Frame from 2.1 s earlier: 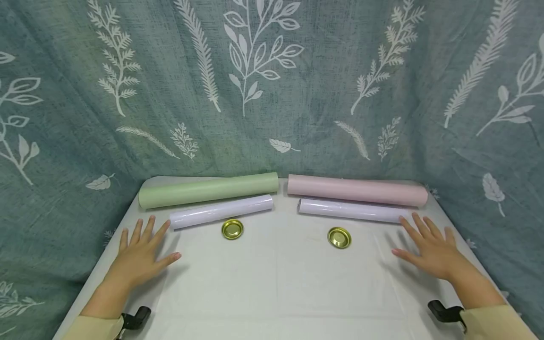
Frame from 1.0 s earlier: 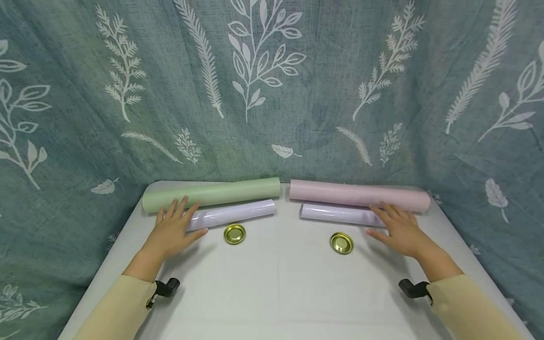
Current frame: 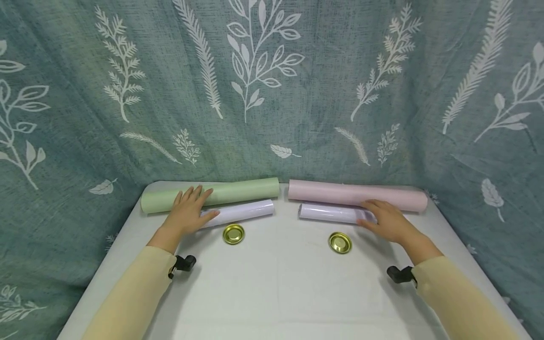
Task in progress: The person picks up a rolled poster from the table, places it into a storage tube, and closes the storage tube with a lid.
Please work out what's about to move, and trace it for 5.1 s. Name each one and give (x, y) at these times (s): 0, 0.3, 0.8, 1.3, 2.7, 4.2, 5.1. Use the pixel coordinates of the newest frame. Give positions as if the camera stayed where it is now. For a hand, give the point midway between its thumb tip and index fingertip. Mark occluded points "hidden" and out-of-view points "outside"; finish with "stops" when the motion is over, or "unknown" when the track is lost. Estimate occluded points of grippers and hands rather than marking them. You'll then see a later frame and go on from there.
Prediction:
green storage tube: (211, 195) (211, 195) (211, 195) (210, 194) (203, 195) (206, 209) (216, 221)
rolled white poster: (354, 215) (354, 215) (354, 215) (354, 216) (361, 218) (370, 196) (354, 198)
right hand: (361, 210) (359, 211) (358, 212) (357, 213) (363, 215) (370, 193) (354, 197)

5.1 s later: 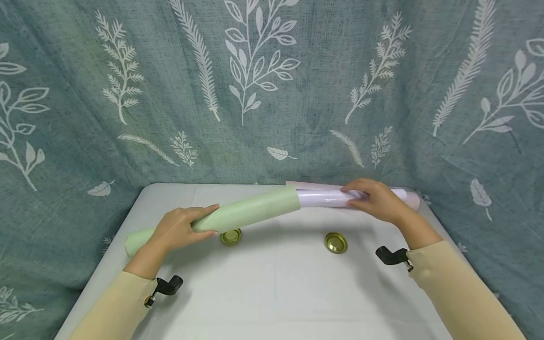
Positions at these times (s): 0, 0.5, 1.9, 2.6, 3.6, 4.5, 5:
green storage tube: (214, 221) (219, 226) (221, 234) (219, 233) (213, 231) (216, 232) (218, 234)
rolled white poster: (348, 198) (335, 202) (310, 211) (308, 211) (301, 204) (304, 208) (306, 212)
left hand: (225, 219) (229, 223) (233, 230) (232, 231) (227, 229) (229, 230) (231, 233)
right hand: (348, 197) (338, 201) (316, 210) (315, 208) (352, 187) (348, 193) (339, 200)

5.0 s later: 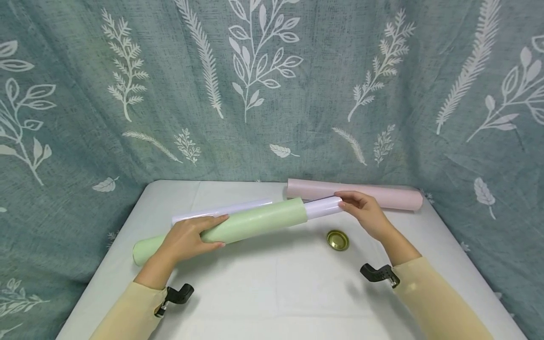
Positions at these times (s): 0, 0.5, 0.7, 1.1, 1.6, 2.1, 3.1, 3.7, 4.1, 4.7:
right hand: (342, 198) (332, 202) (328, 202) (322, 204) (315, 207) (313, 208) (340, 212) (342, 226) (339, 231) (337, 236)

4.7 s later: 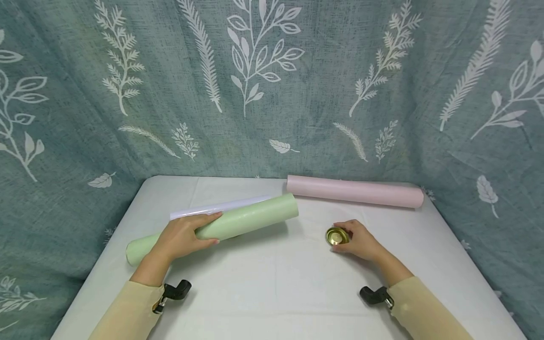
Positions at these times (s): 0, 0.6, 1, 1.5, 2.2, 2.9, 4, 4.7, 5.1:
green storage tube: hidden hidden hidden (215, 229) (217, 230) (220, 229) hidden (226, 231) (227, 231)
gold metal lid: (337, 236) (338, 235) (342, 226) (341, 212) (331, 203) (321, 203) (312, 209) stops
right hand: (336, 234) (337, 231) (341, 223) (339, 209) (332, 201) (324, 200) (315, 206) stops

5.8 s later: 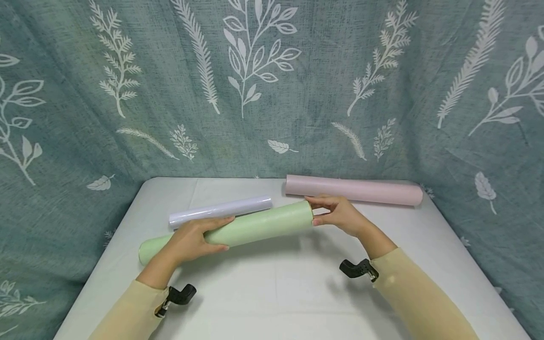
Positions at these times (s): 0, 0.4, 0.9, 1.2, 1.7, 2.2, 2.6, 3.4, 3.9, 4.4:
green storage tube: (226, 232) (225, 232) (226, 234) (226, 234) (225, 233) (225, 231) (222, 229) (208, 208) (203, 199) (203, 194)
left hand: (239, 231) (237, 230) (238, 234) (238, 234) (236, 233) (238, 231) (235, 228) (224, 204) (222, 195) (222, 190)
right hand: (313, 208) (314, 206) (316, 211) (315, 211) (313, 208) (313, 206) (313, 206) (333, 193) (343, 186) (349, 182)

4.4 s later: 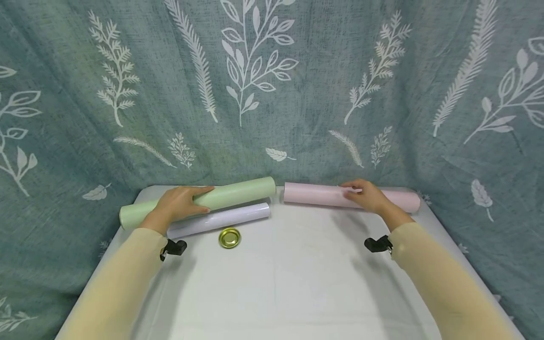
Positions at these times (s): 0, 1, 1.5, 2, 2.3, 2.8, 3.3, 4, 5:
pink storage tube: (352, 196) (352, 196) (351, 196) (352, 197) (353, 198) (360, 203) (358, 206) (348, 212) (356, 220)
left hand: (220, 198) (218, 197) (217, 197) (219, 197) (219, 203) (218, 212) (217, 217) (213, 220) (205, 221)
right hand: (346, 189) (345, 189) (343, 192) (342, 194) (342, 195) (346, 198) (343, 201) (336, 207) (344, 215)

